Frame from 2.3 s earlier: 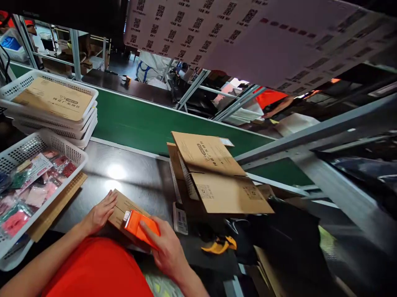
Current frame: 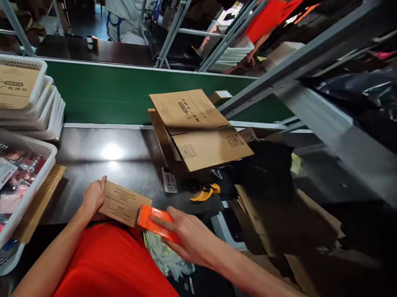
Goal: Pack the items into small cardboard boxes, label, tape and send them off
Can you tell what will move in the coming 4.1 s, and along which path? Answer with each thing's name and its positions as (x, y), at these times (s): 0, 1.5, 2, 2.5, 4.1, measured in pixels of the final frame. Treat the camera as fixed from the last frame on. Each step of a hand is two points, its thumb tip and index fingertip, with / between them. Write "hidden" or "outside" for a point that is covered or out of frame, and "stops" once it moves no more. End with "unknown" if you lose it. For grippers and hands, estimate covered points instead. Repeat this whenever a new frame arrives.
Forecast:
small cardboard box: (124, 205) (98, 202) (94, 189) hidden (79, 203)
orange tape dispenser: (158, 224) hidden hidden (141, 178) hidden
bunch of colorful plastic packets: (16, 177) (16, 177) (16, 177) (12, 195) outside
white shipping label: (5, 172) (5, 172) (5, 172) (1, 165) hidden
left hand: (105, 177)/(103, 189) (65, 198)/(77, 203) (82, 209)/(82, 207) outside (18, 217)/(15, 188)

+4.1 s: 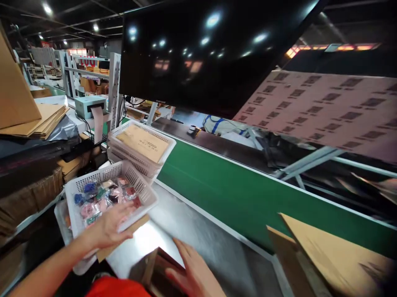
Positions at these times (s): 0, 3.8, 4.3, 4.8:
small cardboard box: (158, 272) (162, 284) stops
bunch of colorful plastic packets: (109, 200) (110, 207) (112, 208) (111, 212)
left hand: (131, 236)/(136, 210) (97, 225)/(112, 197) (103, 233)/(117, 212) (106, 229)/(110, 210)
right hand: (172, 269)/(167, 240) (120, 216)/(121, 196) (129, 199)/(125, 194) unknown

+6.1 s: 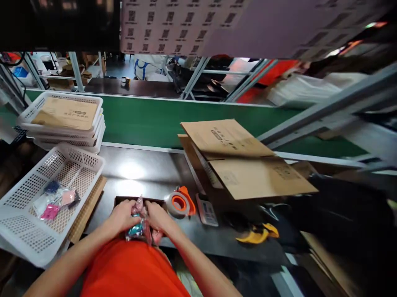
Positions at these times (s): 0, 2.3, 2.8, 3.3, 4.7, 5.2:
bunch of colorful plastic packets: (140, 223) hidden (137, 214) (137, 211) (139, 220) (141, 219)
small pink packets: (59, 205) (78, 194) (56, 185) (132, 207) (146, 217) (149, 210)
small blue packet: (52, 188) (52, 188) (53, 183) (54, 176) (138, 209) (140, 204)
left hand: (139, 216)/(138, 207) (77, 209)/(85, 191) (56, 189)/(60, 183) (52, 176)/(50, 175) (133, 219)/(136, 213) (147, 230)/(138, 215)

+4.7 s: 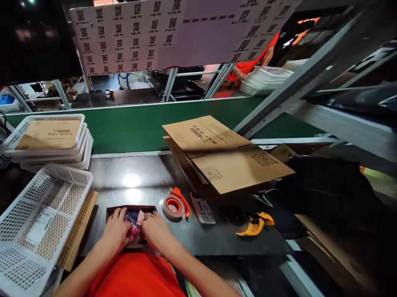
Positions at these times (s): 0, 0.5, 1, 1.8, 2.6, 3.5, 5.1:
small cardboard box: (131, 226) (130, 224) (132, 225) (131, 228) (136, 228) (144, 227) (135, 232)
orange tape dispenser: (176, 205) (176, 205) (176, 205) (176, 205) (176, 205) (173, 211) (155, 232)
small pink packets: (136, 228) (137, 220) (137, 220) hidden hidden hidden hidden
left hand: (126, 232)/(128, 224) (140, 241)/(131, 226) (134, 224)/(131, 200) (131, 241)/(132, 210) (136, 249)/(138, 217) (139, 248)/(140, 216) (136, 221)/(148, 231)
right hand: (142, 224)/(139, 224) (138, 254)/(139, 223) (147, 218)/(148, 211) (138, 243)/(130, 224) (136, 251)/(133, 209) (178, 212)/(180, 207) (169, 235)/(151, 231)

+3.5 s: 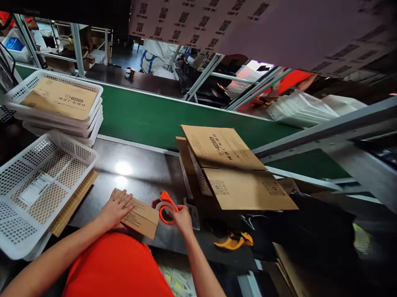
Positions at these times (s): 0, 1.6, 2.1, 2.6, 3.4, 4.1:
small cardboard box: (135, 214) (127, 217) (126, 217) (129, 219) (130, 215) (136, 216)
orange tape dispenser: (166, 208) (149, 224) (149, 225) (149, 222) (142, 218) (197, 257)
left hand: (127, 231)/(135, 204) (134, 210)/(141, 220) (137, 208)/(134, 221) (100, 194)/(103, 199) (123, 187)/(118, 197) (122, 186)/(112, 195)
right hand: (171, 210)/(174, 205) (161, 230)/(146, 222) (159, 234)/(145, 222) (155, 228)/(143, 216) (149, 228)/(138, 215) (209, 271)/(190, 252)

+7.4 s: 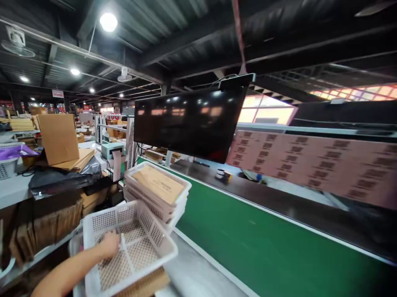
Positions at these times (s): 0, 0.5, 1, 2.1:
white shipping label: (119, 242) outside outside outside
left hand: (122, 252)/(121, 240) outside outside outside

